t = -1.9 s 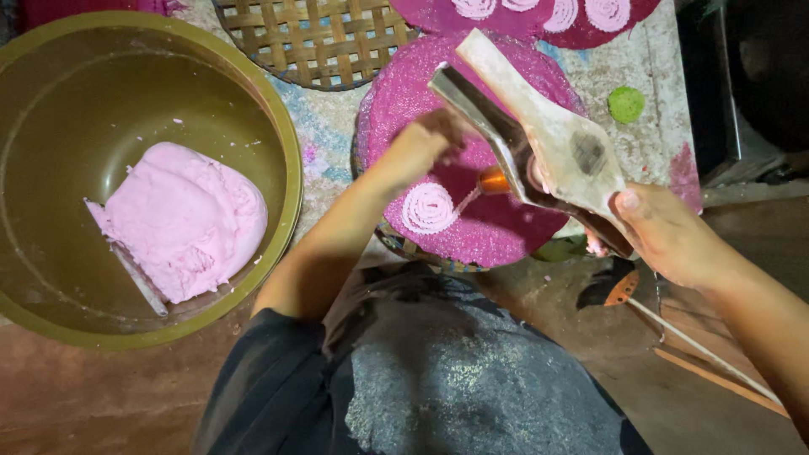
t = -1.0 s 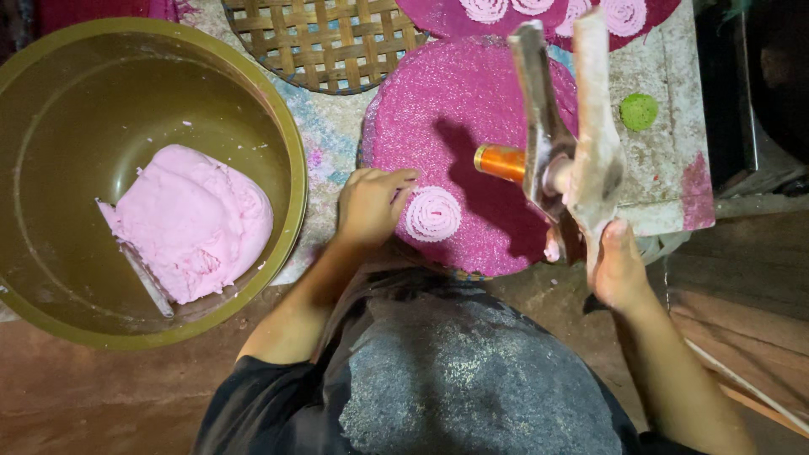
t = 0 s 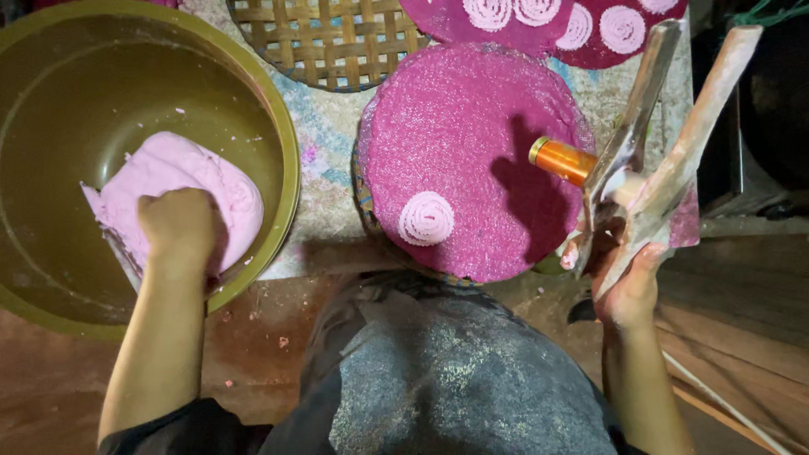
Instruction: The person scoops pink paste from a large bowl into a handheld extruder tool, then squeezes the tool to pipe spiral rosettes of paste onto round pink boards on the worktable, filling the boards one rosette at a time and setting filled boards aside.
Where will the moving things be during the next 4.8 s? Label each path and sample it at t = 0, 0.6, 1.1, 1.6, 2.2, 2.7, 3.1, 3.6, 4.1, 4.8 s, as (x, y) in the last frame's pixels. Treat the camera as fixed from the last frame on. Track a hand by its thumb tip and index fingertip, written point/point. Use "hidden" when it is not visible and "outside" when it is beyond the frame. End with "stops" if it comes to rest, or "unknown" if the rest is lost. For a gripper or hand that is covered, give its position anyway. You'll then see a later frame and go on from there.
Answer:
wooden extruder plunger with white piston: (657, 200) (556, 285) (362, 314) (361, 274) (347, 253) (352, 253) (347, 272) (323, 259) (371, 215) (379, 198)
extruder barrel with handles and orange nozzle: (602, 179) (504, 269) (301, 348) (326, 290) (307, 268) (311, 269) (309, 292) (285, 282) (337, 231) (343, 211)
round pink mesh mat on woven tray: (474, 162) (434, 242) (408, 222) stops
left hand: (195, 206)/(193, 210) (339, 232)/(331, 194) (179, 245)/(244, 235) (223, 170)/(255, 206) (165, 132)/(210, 174) (168, 130)/(218, 169) (171, 160)/(217, 197) (142, 153)/(191, 187) (211, 83)/(254, 123) (272, 136)/(312, 139)
right hand: (665, 251)/(610, 210) (574, 342)/(526, 290) (401, 359)/(385, 392) (402, 304)/(422, 329) (396, 290)/(426, 305) (400, 291)/(423, 302) (399, 305)/(417, 326) (373, 297)/(387, 301) (413, 256)/(418, 246) (413, 239)/(423, 248)

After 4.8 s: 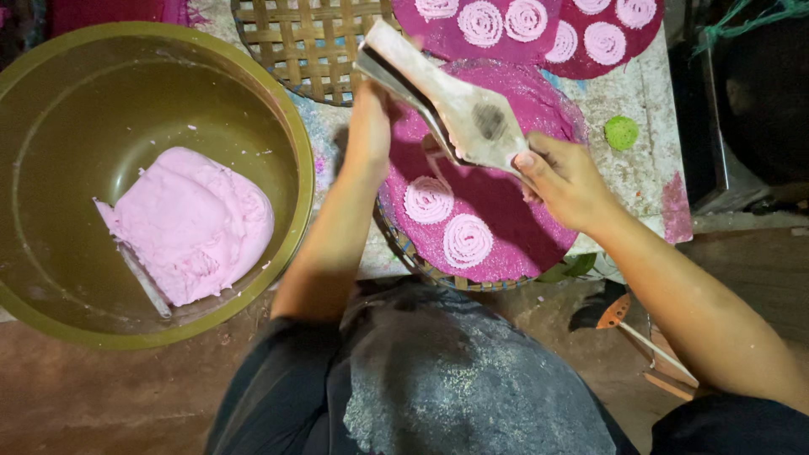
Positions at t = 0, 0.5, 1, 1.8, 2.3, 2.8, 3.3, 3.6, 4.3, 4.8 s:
wooden extruder plunger with white piston: (479, 123) (489, 106) (582, 147) (556, 178) (306, 350) (234, 224) (47, 109) outside outside outside
extruder barrel with handles and orange nozzle: (442, 139) (448, 117) (537, 151) (500, 178) (263, 328) (53, 243) (81, 185) (55, 190) (22, 200) (29, 197)
metal knife: (143, 278) (143, 278) (143, 278) (143, 278) (143, 278) (143, 278) (143, 278) (143, 278) (175, 217) (148, 174)
left hand: (382, 68)/(411, 75) (414, 151)/(403, 118) (417, 207)/(420, 193) (415, 238)/(422, 197) (296, 316)/(277, 323) (90, 284)/(139, 264) (118, 197)/(98, 176) (89, 186)/(65, 168) (43, 176)/outside (50, 173)/outside
right hand: (518, 154)/(515, 172) (528, 139)/(520, 162) (621, 195)/(561, 196) (555, 251)/(551, 222) (348, 378)/(355, 293) (275, 190)/(270, 163) (134, 152)/(51, 122) (109, 148)/(74, 119) (161, 227)/(173, 216) (179, 184)/(158, 165)

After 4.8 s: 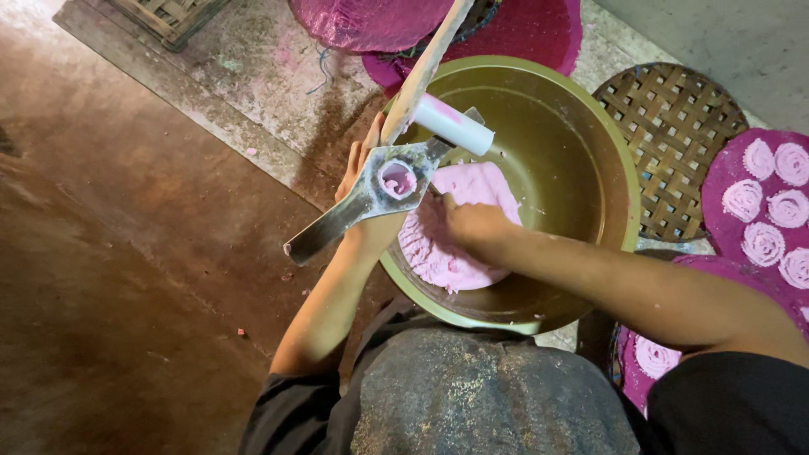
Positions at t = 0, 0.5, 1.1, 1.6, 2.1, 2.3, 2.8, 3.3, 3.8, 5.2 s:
wooden extruder plunger with white piston: (410, 99) (405, 107) (397, 98) (487, 146) (470, 139) (526, 163) (503, 138) (500, 149) (419, 99) outside
extruder barrel with handles and orange nozzle: (396, 179) (393, 185) (386, 170) (429, 204) (418, 189) (465, 205) (441, 194) (432, 202) (386, 169) (606, 334)
metal knife: (436, 196) (452, 197) (436, 221) (538, 221) (521, 216) (493, 215) (505, 197) (504, 200) (501, 171) (413, 229)
scoop of pink paste: hidden hidden hidden (466, 203) (435, 186) (481, 202) (459, 197) (452, 209) (397, 167) (609, 333)
left hand: (421, 172)/(400, 141) (415, 180)/(397, 149) (402, 165)/(382, 134) (453, 214)/(451, 162) (448, 205)/(445, 152) (477, 221)/(479, 158) (468, 208)/(466, 140) (446, 217)/(444, 147) (424, 175)/(421, 152) (623, 376)/(632, 344)
right hand: (457, 224)/(450, 197) (469, 211)/(462, 187) (449, 234)/(448, 222) (562, 239)/(540, 222) (593, 276)/(571, 231) (514, 248)/(518, 233) (585, 243)/(559, 221) (628, 260)/(597, 233) (567, 231)/(564, 194) outside

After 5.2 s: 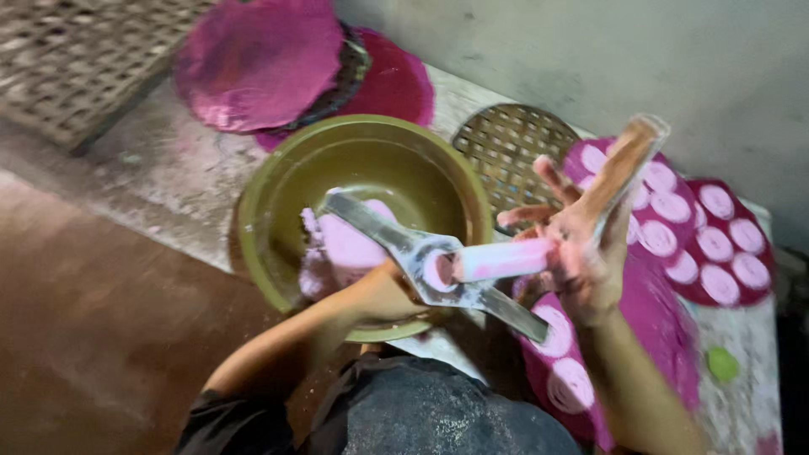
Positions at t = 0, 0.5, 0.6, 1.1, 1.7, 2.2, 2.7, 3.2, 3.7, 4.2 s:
wooden extruder plunger with white piston: (575, 240) (615, 336) (673, 345) (767, 415) (720, 395) (701, 387) outside (803, 428) (707, 388) (676, 355)
extruder barrel with handles and orange nozzle: (439, 269) (529, 293) (541, 294) (698, 339) (666, 352) (624, 360) (743, 406) (719, 376) (638, 356) (615, 353)
round pink mesh mat on woven tray: (619, 341) (619, 341) (619, 341) (603, 340) (598, 319) (632, 319) (614, 330) (601, 314) (602, 329) (602, 329)
left hand: (458, 301)/(465, 275) (529, 322)/(555, 284) (563, 323)/(588, 290) (600, 262)/(583, 232) (542, 325)/(530, 290) (622, 269)/(627, 254) (567, 282)/(556, 265) (536, 291)/(531, 266) (583, 283)/(569, 245) (601, 277)/(612, 260)
right hand: (553, 244)/(601, 172) (592, 363)/(618, 327) (692, 390)/(749, 274) outside/(703, 432) (703, 446)/(669, 405) (719, 410)/(644, 409) outside/(716, 445) outside/(697, 411) (746, 443)/(649, 398) (706, 394)/(644, 392)

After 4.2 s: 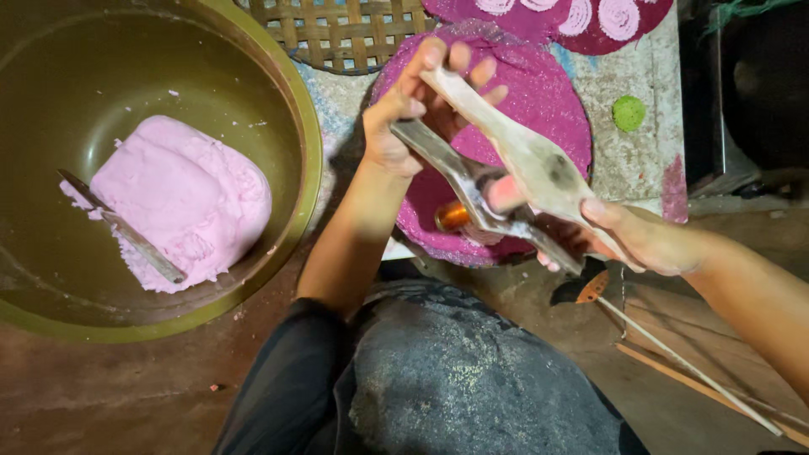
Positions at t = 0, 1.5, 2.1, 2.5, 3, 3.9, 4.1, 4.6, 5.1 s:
wooden extruder plunger with white piston: (546, 174) (516, 141) (519, 135) (502, 174) (588, 189) (750, 202) (747, 201) (759, 194) (763, 211)
extruder barrel with handles and orange nozzle: (478, 202) (464, 159) (467, 152) (454, 201) (521, 200) (664, 188) (664, 187) (679, 179) (686, 193)
strand of pink paste: hidden hidden hidden hidden hidden (458, 151) (435, 140) (439, 152) (480, 155)
left hand: (419, 113)/(426, 76) (365, 33)/(393, 39) (371, 23)/(403, 30) (349, 69)/(382, 78) (414, 51)/(475, 37) (461, 145)/(473, 149) (447, 151)/(450, 141) (442, 172)/(444, 158) (484, 168)/(485, 158)
right hand: (589, 202)/(533, 215) (551, 176)/(557, 222) (557, 168)/(555, 218) (548, 203)/(543, 256) (637, 229)/(582, 257) (796, 262)/(676, 196) (790, 259)/(669, 197) (791, 256)/(662, 199) (787, 268)/(669, 211)

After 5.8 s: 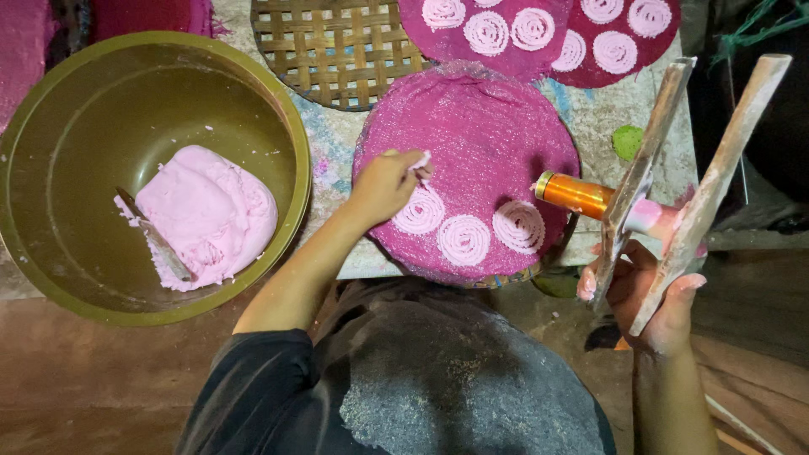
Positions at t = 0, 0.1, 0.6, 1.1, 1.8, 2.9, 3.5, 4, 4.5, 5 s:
wooden extruder plunger with white piston: (693, 225) (686, 220) (690, 218) (628, 172) (581, 157) (412, 174) (433, 159) (435, 171) (396, 183) (444, 171)
extruder barrel with handles and orange nozzle: (619, 210) (613, 205) (618, 202) (558, 159) (525, 165) (375, 192) (397, 182) (401, 197) (364, 208) (410, 184)
strand of pink paste: (421, 163) (427, 166) (286, 148) hidden hidden hidden hidden hidden hidden hidden
left hand: (413, 174)/(427, 169) (417, 177)/(434, 171) (275, 168)/(278, 144) (389, 228)/(399, 166) (285, 184)/(274, 132) (260, 90)/(299, 113) (275, 76)/(315, 99) (282, 89)/(323, 111) (245, 100)/(287, 124) (334, 89)/(374, 88)
right hand: (711, 281)/(612, 229) (706, 277)/(611, 223) (708, 276)/(617, 222) (648, 223)/(563, 185) (613, 216)/(551, 184) (449, 191)/(463, 229) (471, 180)/(487, 199) (478, 187)/(499, 233) (436, 204)/(451, 238) (482, 195)/(475, 207)

